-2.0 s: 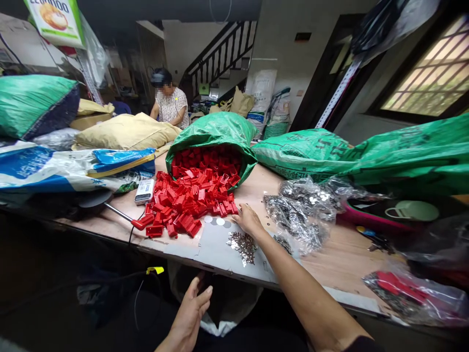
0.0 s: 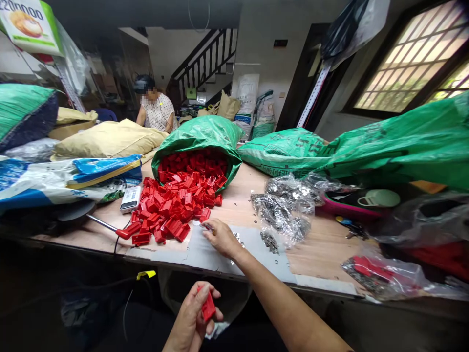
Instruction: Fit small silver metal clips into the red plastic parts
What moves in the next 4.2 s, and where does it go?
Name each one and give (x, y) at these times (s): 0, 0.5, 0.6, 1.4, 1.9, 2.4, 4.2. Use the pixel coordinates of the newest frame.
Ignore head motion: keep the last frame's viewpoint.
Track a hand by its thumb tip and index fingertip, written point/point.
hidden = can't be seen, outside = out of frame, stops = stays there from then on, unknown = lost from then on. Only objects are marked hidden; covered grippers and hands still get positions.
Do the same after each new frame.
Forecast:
red plastic housing: (207, 306) (209, 303) (210, 305) (214, 282) (215, 292) (216, 291) (214, 294)
small heap of dark metal clips: (269, 241) (266, 240) (266, 240) (261, 243) (258, 244) (261, 244) (256, 246)
left hand: (208, 282)/(212, 288) (215, 294)/(213, 278) (219, 295)/(217, 282) (213, 283)/(212, 266) (219, 290)/(210, 280) stops
right hand: (205, 232)/(201, 226) (258, 236)/(252, 230) (267, 234)/(262, 230) (265, 233)/(262, 233) (263, 239)/(262, 242) (264, 238)/(260, 238) (290, 227)/(288, 228)

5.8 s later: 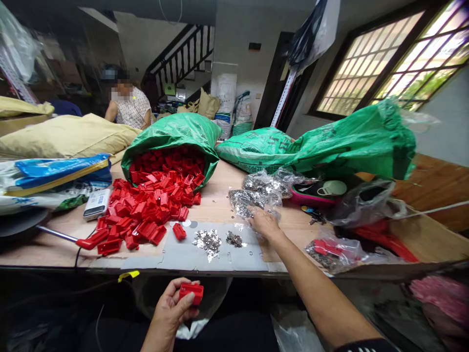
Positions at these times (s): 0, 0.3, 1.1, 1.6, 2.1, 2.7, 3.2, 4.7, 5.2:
handful of dark metal clips: hidden hidden hidden hidden (249, 208) (257, 207) (268, 207) (235, 238) (235, 238)
right hand: (250, 218)/(247, 207) (248, 218)/(246, 208) (243, 218)/(242, 212) (242, 219)/(241, 212) (247, 212)/(246, 203) (247, 203)/(251, 203) (259, 203)/(263, 203) (244, 225)/(240, 217) (250, 220)/(247, 208)

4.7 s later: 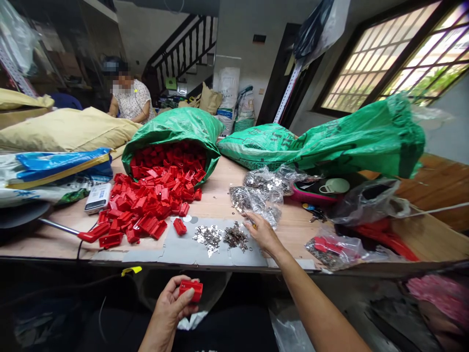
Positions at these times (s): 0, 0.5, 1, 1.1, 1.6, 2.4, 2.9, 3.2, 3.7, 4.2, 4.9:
red plastic housing: (191, 289) (192, 292) (191, 292) (191, 292) (193, 290) (191, 269) (190, 272) (191, 276) (191, 278) (196, 281) (197, 290)
small yellow-handled pick tool: hidden hidden hidden hidden hidden (255, 226) (211, 266) (211, 269) (214, 273) (218, 269) (215, 277)
left hand: (197, 287)/(188, 280) (197, 287)/(189, 281) (196, 287)/(188, 282) (195, 287)/(187, 281) (197, 287)/(190, 280) (196, 273)/(188, 260) (197, 280)/(193, 260) (197, 283)/(194, 265) (197, 283)/(193, 264) (201, 289)/(199, 268) (203, 296)/(202, 277)
right hand: (245, 222)/(241, 214) (251, 217)/(247, 205) (241, 206)/(239, 196) (238, 207)/(235, 198) (242, 226)/(241, 226) (246, 226)/(244, 226) (205, 268)/(202, 270) (203, 270)/(198, 274) (204, 273)/(198, 277) (204, 273)/(210, 272) (205, 284)/(210, 279)

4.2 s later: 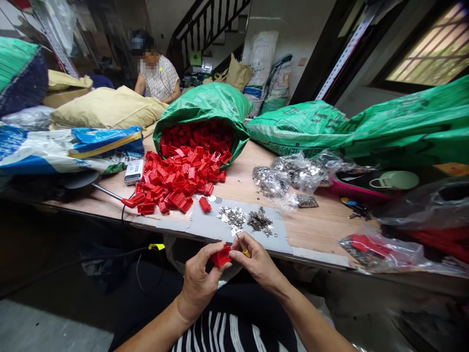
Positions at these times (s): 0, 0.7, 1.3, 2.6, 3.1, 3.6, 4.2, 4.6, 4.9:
red plastic housing: (222, 256) (223, 264) (213, 249) (214, 240) stops
left hand: (227, 263)/(226, 245) (228, 270)/(228, 254) (219, 255)/(214, 241) (221, 244)/(215, 230) stops
right hand: (230, 250)/(236, 251) (231, 260)/(235, 257) (235, 231)/(234, 231) (238, 221)/(236, 225) (240, 225)/(233, 225) (240, 223)/(236, 222) (244, 235)/(239, 235) stops

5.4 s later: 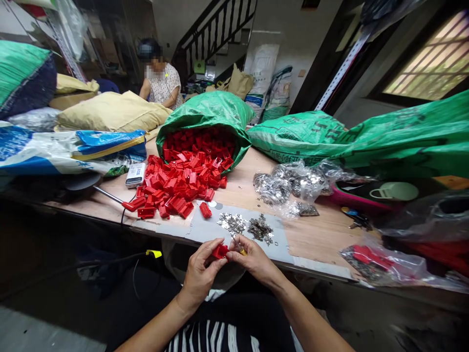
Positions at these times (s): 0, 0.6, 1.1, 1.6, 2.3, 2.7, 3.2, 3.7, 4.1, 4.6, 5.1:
red plastic housing: (221, 252) (220, 250) (219, 251) (220, 251) (222, 256) (209, 239) stops
small silver metal clip: (236, 247) (228, 254) (227, 256) (228, 257) hidden hidden hidden hidden hidden hidden hidden
left hand: (225, 258)/(225, 240) (221, 253)/(220, 233) (221, 252)/(219, 233) (222, 252)/(222, 234) (226, 262)/(224, 244) (217, 246)/(214, 233) (217, 244)/(220, 229) (218, 244)/(221, 230) (216, 243)/(220, 230) stops
right hand: (227, 252)/(231, 250) (231, 250)/(233, 251) (231, 259)/(226, 261) (232, 260)/(227, 263) (229, 259)/(233, 258) (231, 245)/(222, 238) (227, 245)/(221, 243) stops

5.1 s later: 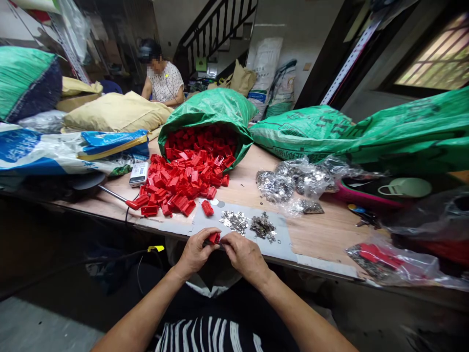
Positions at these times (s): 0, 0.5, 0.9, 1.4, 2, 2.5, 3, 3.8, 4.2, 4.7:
red plastic housing: (213, 238) (215, 237) (209, 239) (216, 249) (216, 253) (200, 258) hidden hidden hidden hidden
red plastic housing: (207, 208) (207, 208) (207, 208) (207, 208) (207, 208) (207, 208) (201, 215) (210, 253) stops
left hand: (217, 244)/(221, 232) (218, 244)/(224, 230) (215, 236)/(213, 233) (211, 238)/(218, 241) (211, 242)/(213, 246) (207, 254)/(204, 251) (200, 241)/(201, 237) (215, 255)/(211, 243) stops
right hand: (226, 245)/(221, 243) (227, 244)/(221, 244) (233, 245)/(226, 236) (225, 253)/(217, 243) (216, 259)/(217, 250) (214, 237)/(210, 225) (205, 235)/(200, 224) (247, 235)/(246, 237) (246, 233)/(247, 237) (249, 232)/(251, 235)

